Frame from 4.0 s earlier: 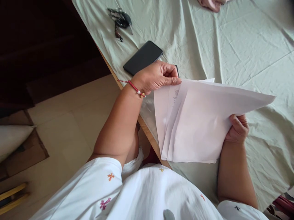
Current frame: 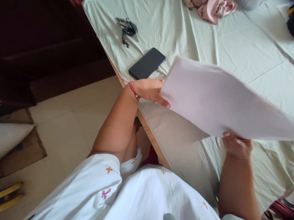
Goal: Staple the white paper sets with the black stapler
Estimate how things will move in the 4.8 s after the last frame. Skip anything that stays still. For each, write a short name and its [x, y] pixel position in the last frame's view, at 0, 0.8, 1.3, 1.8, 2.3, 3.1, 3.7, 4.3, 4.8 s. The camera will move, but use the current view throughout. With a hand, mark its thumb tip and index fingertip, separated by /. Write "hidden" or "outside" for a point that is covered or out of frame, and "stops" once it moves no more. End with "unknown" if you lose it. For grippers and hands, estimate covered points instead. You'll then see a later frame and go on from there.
stack of white papers: [218, 101] [221, 99] [205, 102] [203, 138] [194, 131] [191, 135] [191, 129] stops
black stapler: [175, 76] [175, 76] [175, 76] [175, 76] [175, 76] [173, 82] stops
left hand: [171, 107]/[174, 98] [176, 97]/[171, 99] [180, 94]/[172, 101] [190, 114]/[184, 121] [176, 105]/[172, 106] [174, 81]/[171, 88] [174, 84]/[173, 88] [177, 90]/[173, 94] [177, 89]/[171, 94]
right hand: [221, 131]/[233, 124] [219, 122]/[228, 113] [216, 134]/[219, 132] [227, 123]/[227, 118] [214, 113]/[214, 117] [207, 113]/[209, 118] [210, 110]/[211, 113] [211, 113]/[211, 115] [212, 114]/[212, 117]

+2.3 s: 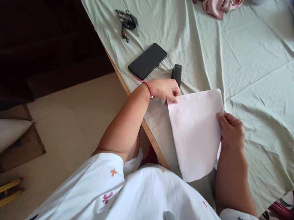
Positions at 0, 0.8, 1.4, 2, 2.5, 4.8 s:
stack of white papers: [195, 131] [191, 135] [192, 129] [194, 128] [194, 127] [231, 125]
left hand: [178, 105]/[173, 105] [175, 79]/[173, 86] [176, 82]/[174, 87] [178, 88]/[174, 92] [178, 88]/[172, 93] [180, 106]/[179, 104]
right hand: [217, 113]/[216, 117] [209, 113]/[210, 118] [212, 110]/[213, 113] [214, 113]/[213, 115] [214, 114]/[214, 117] [217, 140]/[233, 133]

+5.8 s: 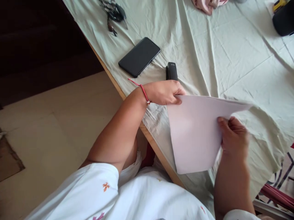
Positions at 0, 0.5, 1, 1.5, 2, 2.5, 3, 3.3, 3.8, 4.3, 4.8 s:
stack of white papers: [198, 130] [193, 126] [193, 124] [194, 124] [195, 126] [196, 125] [196, 124] [191, 125] [188, 126] [189, 125] [191, 125]
left hand: [182, 106]/[180, 108] [170, 100]/[167, 101] [163, 102]/[160, 104] [165, 100]/[164, 102] [168, 101]/[167, 102] [171, 102]/[168, 102] [168, 106]/[165, 105] [160, 103]/[158, 105] [157, 102]/[155, 104] [160, 101]/[160, 102] [160, 99]/[160, 100]
right hand: [218, 118]/[220, 118] [211, 117]/[214, 119] [217, 116]/[219, 120] [217, 117]/[218, 119] [219, 117]/[220, 119] [220, 117]/[222, 120] [221, 117]/[222, 120] [217, 116]/[218, 119] [214, 116]/[214, 118] [215, 116]/[216, 116] [218, 115]/[219, 116]

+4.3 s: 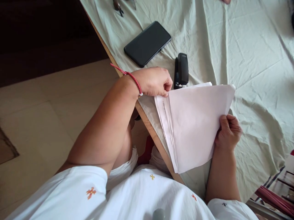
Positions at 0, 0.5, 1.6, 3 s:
left hand: [167, 96]/[166, 97] [167, 94]/[166, 95] [169, 93]/[168, 94] [181, 92]/[177, 93]

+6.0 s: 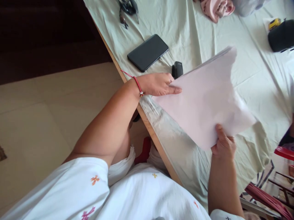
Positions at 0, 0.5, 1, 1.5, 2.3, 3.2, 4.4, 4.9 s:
stack of white papers: [207, 101] [209, 110] [198, 128] [214, 104] [200, 131] [193, 125] [192, 134] [185, 134]
black stapler: [178, 71] [178, 71] [178, 71] [178, 71] [178, 71] [179, 75] [179, 79] [179, 76]
left hand: [182, 94]/[166, 95] [186, 103]/[175, 105] [172, 107]/[176, 106] [186, 96]/[172, 101] [184, 113]/[176, 116] [174, 72]/[178, 73] [178, 82]/[186, 72] [159, 124]/[163, 129]
right hand: [217, 124]/[220, 120] [216, 142]/[218, 140] unknown

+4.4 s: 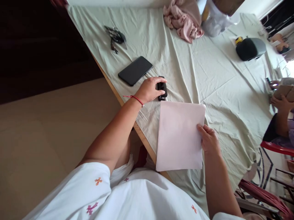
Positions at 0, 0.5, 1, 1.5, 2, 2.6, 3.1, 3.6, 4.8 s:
stack of white papers: [181, 136] [172, 135] [171, 134] [169, 135] [167, 136] [167, 136] [167, 136] [166, 137] [156, 111]
left hand: [163, 91]/[168, 83] [146, 128]/[152, 133] [159, 127]/[153, 124] [150, 119]/[146, 123] [152, 124]/[147, 117] [151, 122]/[148, 124] [152, 122]/[142, 117] [155, 123]/[153, 129] [136, 113]/[133, 110]
right hand: [197, 124]/[195, 126] [192, 126]/[188, 125] [190, 128]/[190, 123] [191, 126]/[190, 123] [189, 126]/[191, 125] [190, 126]/[190, 125] [193, 124]/[192, 126] [195, 124]/[192, 125] [196, 129]/[189, 122]

